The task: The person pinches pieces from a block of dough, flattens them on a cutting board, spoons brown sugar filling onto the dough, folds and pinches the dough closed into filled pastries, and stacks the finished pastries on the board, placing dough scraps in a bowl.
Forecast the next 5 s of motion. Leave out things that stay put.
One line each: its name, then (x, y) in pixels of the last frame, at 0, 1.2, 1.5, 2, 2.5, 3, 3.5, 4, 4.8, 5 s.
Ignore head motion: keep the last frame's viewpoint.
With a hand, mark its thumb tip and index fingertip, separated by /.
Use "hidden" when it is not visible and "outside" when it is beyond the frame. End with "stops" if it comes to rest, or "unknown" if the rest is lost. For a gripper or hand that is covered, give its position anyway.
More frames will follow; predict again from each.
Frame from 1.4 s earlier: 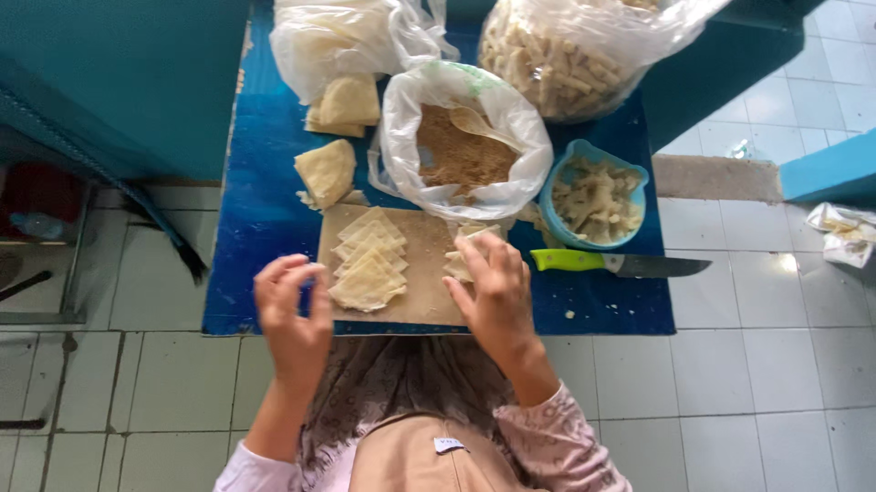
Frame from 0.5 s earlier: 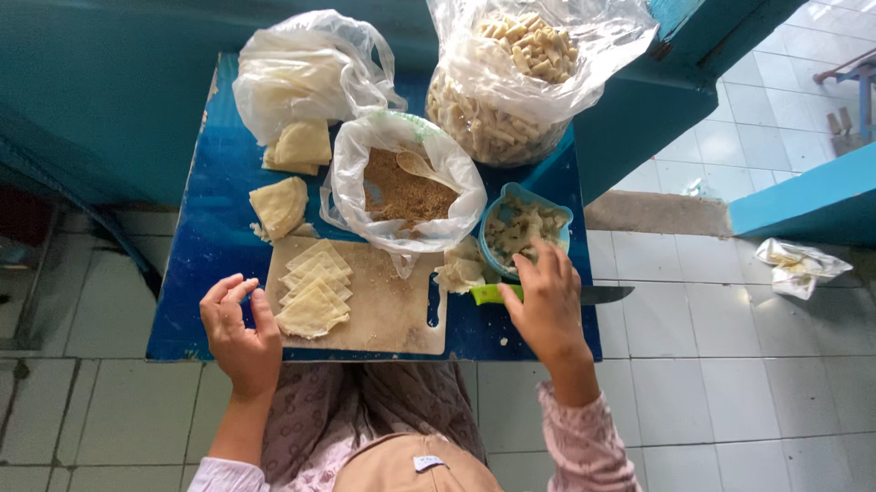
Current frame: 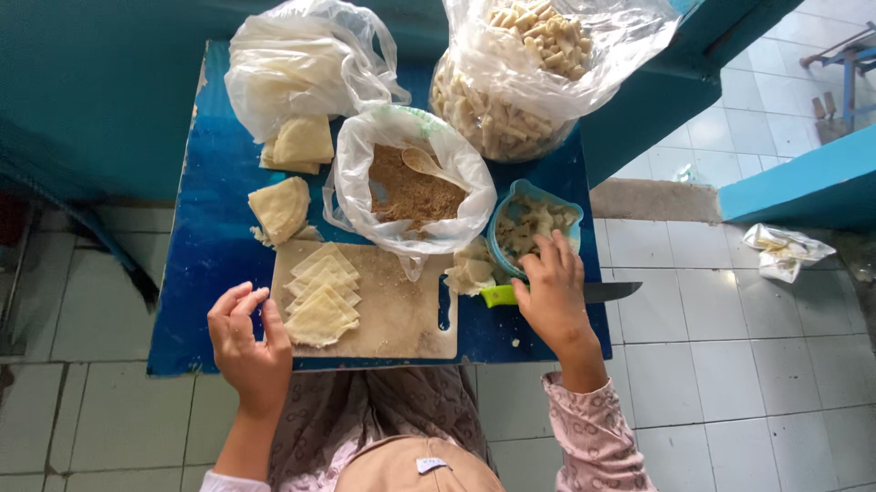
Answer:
left hand: (269, 301)/(264, 294) (316, 323)/(315, 305) (317, 329)/(317, 308) (316, 329)/(317, 309) (303, 334)/(303, 315) (294, 332)/(291, 312) (285, 298)/(276, 290) (312, 282)/(305, 276) (311, 276)/(310, 260) (312, 278)/(309, 261)
right hand: (517, 279)/(525, 262) (400, 294)/(343, 275) (402, 292)/(339, 280) (395, 285)/(339, 267) (515, 278)/(522, 251) (522, 276)/(522, 262) (454, 284)/(434, 267) (393, 269)/(346, 239) (392, 256)/(353, 226) (376, 262)/(337, 236)

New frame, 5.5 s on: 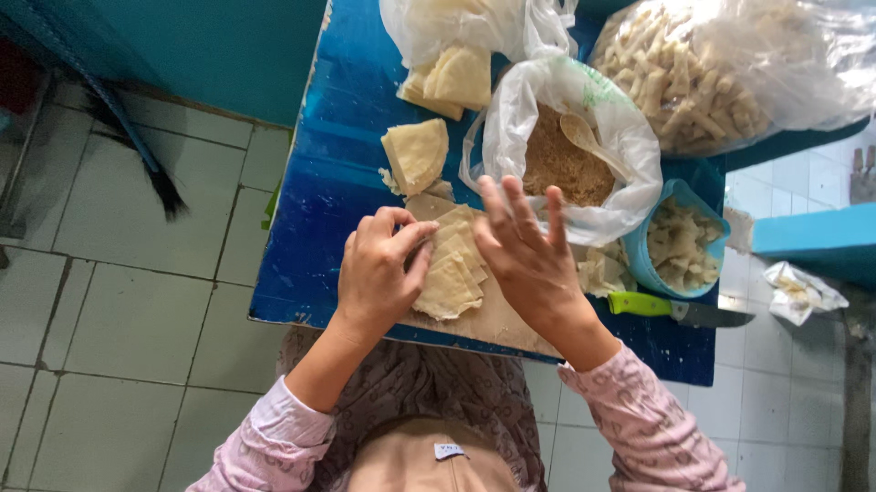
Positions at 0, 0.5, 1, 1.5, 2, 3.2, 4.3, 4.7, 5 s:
small translucent plastic spoon: (589, 141) (589, 141) (589, 141) (589, 141) (589, 141) (589, 141) (589, 169) (553, 184) (526, 188)
thin triangular dough wrapper: (448, 290) (448, 290) (448, 290) (448, 290) (448, 290) (493, 313) (502, 307) (502, 307) (524, 315)
left hand: (429, 244)/(434, 227) (431, 267)/(423, 246) (412, 264)/(415, 253) (409, 246)/(413, 241) (393, 229)/(391, 222) (421, 269)/(414, 255) (480, 316)/(468, 311) (478, 312)/(468, 308) (506, 320)/(507, 307)
right hand: (500, 241)/(481, 218) (492, 289)/(475, 266) (642, 319)/(650, 271) (630, 322)/(634, 293) (465, 299)/(484, 232) (526, 326)/(512, 284) (600, 174)/(602, 170) (568, 184)/(567, 179) (543, 172)/(539, 173)

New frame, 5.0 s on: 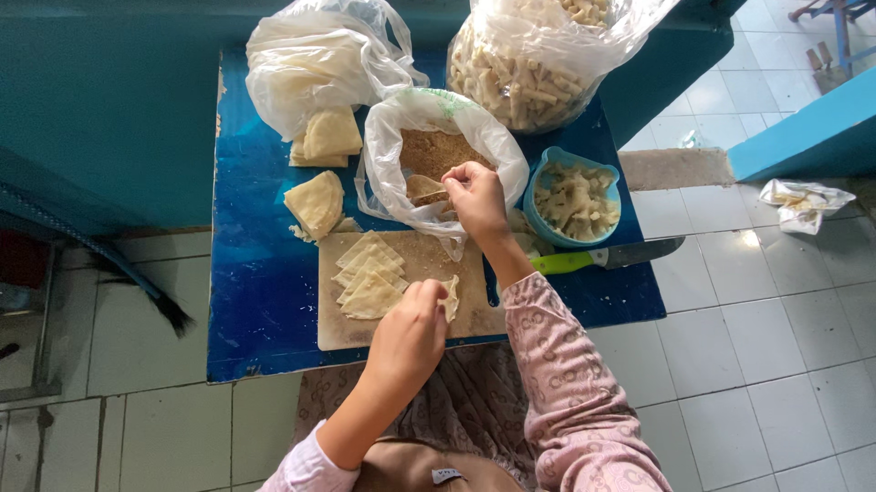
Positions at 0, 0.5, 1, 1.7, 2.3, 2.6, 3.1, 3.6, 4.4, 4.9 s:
small translucent plastic spoon: (435, 193) (445, 179) (453, 170) (435, 183) (473, 265) (465, 307) (473, 300) (426, 188) stops
left hand: (441, 309)/(438, 298) (410, 310)/(407, 298) (456, 297)/(458, 280) (424, 305)/(416, 298) (420, 314)/(413, 300) (424, 315)/(416, 296) (431, 313)/(425, 293) (443, 313)/(435, 293) (443, 316)/(444, 304) (437, 336)/(441, 313)
right hand: (443, 174)/(441, 176) (458, 165)/(457, 163) (473, 161)/(469, 161) (447, 170)/(445, 172) (499, 259)/(495, 258) (489, 319)/(489, 312) (484, 331)/(485, 326) (474, 250)/(480, 251) (466, 318)/(455, 309) (462, 311)/(466, 306)

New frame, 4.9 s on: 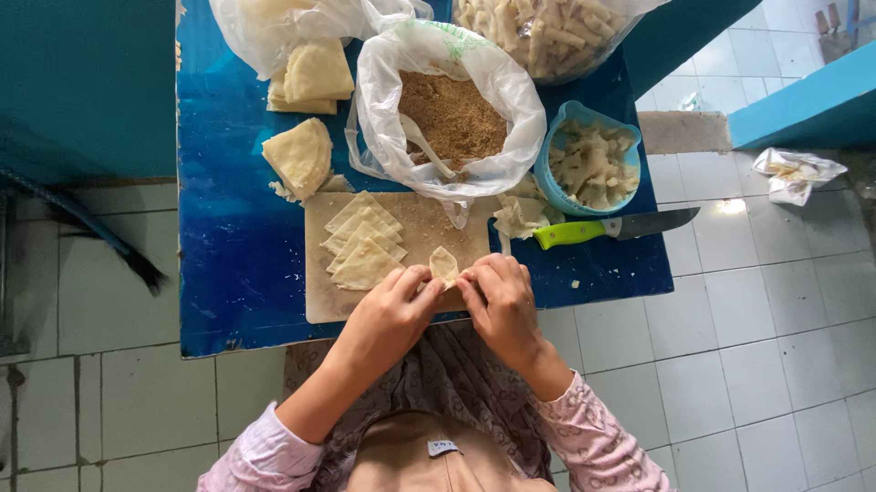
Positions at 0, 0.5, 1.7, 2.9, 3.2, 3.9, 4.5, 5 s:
left hand: (432, 308)/(437, 284) (443, 283)/(432, 278) (425, 317)/(429, 285) (431, 300)/(432, 258) (382, 268)/(366, 221) (346, 241)/(337, 237) (344, 249)/(339, 237) (420, 287)/(411, 284)
right hand: (459, 282)/(464, 277) (454, 281)/(460, 274) (455, 313)/(451, 284) (467, 284)/(458, 248) (436, 268)/(436, 253) (437, 236)/(436, 235) (475, 248)/(461, 231) (446, 170)/(448, 163)

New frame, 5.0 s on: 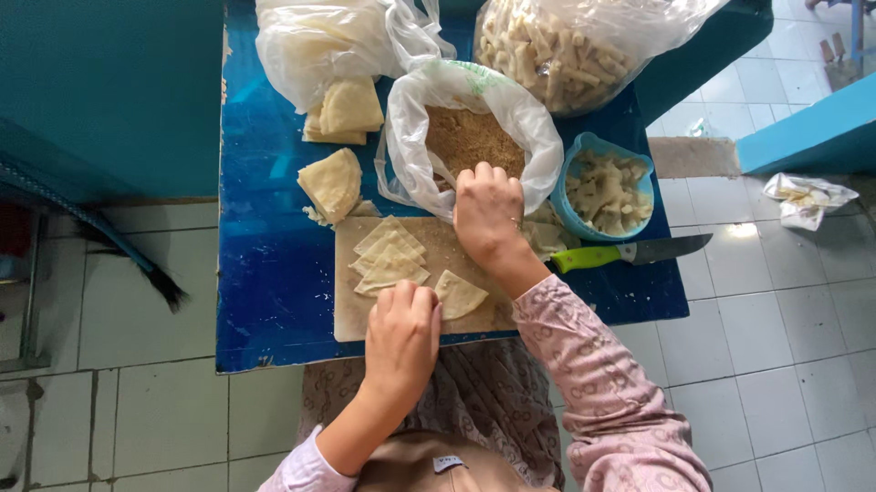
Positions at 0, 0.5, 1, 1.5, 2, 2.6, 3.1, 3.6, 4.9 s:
small translucent plastic spoon: (441, 169) (450, 143) (475, 157) (474, 162) (473, 254) (448, 322) (448, 151) stops
thin triangular dough wrapper: (460, 295) (460, 295) (460, 295) (460, 295) (460, 295) (460, 295) (443, 303) (431, 295) (432, 289)
left hand: (440, 308)/(431, 306) (443, 311)/(429, 306) (441, 307)/(431, 299) (435, 308)/(430, 292) (420, 315)/(409, 286) (417, 312)/(406, 285) (431, 307)/(425, 288) (433, 312)/(429, 309) (432, 310)/(428, 303)
right hand: (464, 197)/(466, 189) (479, 136)/(473, 134) (509, 153)/(503, 152) (510, 157)/(503, 158) (526, 249)/(517, 245) (480, 363)/(474, 348) (475, 220)/(480, 183) (462, 294)/(456, 285) (447, 304)/(449, 296)

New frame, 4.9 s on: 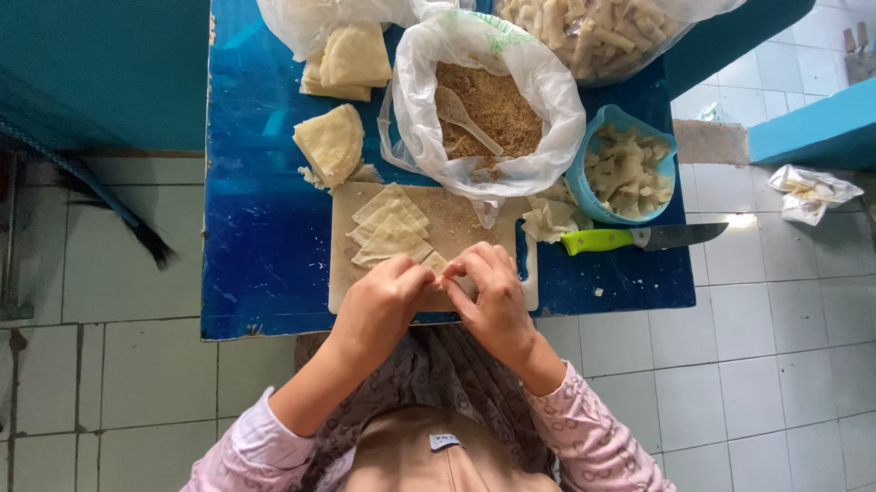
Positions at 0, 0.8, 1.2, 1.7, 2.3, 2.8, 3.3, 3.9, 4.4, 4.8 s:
thin triangular dough wrapper: (437, 269) (436, 268) (435, 287) (435, 288) (435, 286) (436, 278) (425, 271) hidden hidden hidden
thin triangular dough wrapper: (390, 246) (390, 246) (390, 246) (390, 246) (390, 246) (390, 246) (390, 246) (390, 246) (396, 246) (452, 261)
left hand: (431, 289)/(427, 281) (422, 292)/(422, 278) (421, 317)/(424, 290) (426, 309)/(423, 288) (414, 314)/(421, 283) (411, 300)/(421, 259) (353, 260)/(354, 215) (371, 219)/(363, 212) (373, 219)/(363, 215) (368, 225)/(363, 216)
right hand: (447, 282)/(450, 275) (443, 289)/(443, 275) (444, 310)/(445, 289) (446, 312)/(443, 288) (443, 296)/(445, 284) (458, 300)/(450, 260) (438, 281)/(431, 260) outside (441, 264)/(432, 254) (483, 269)/(485, 256)

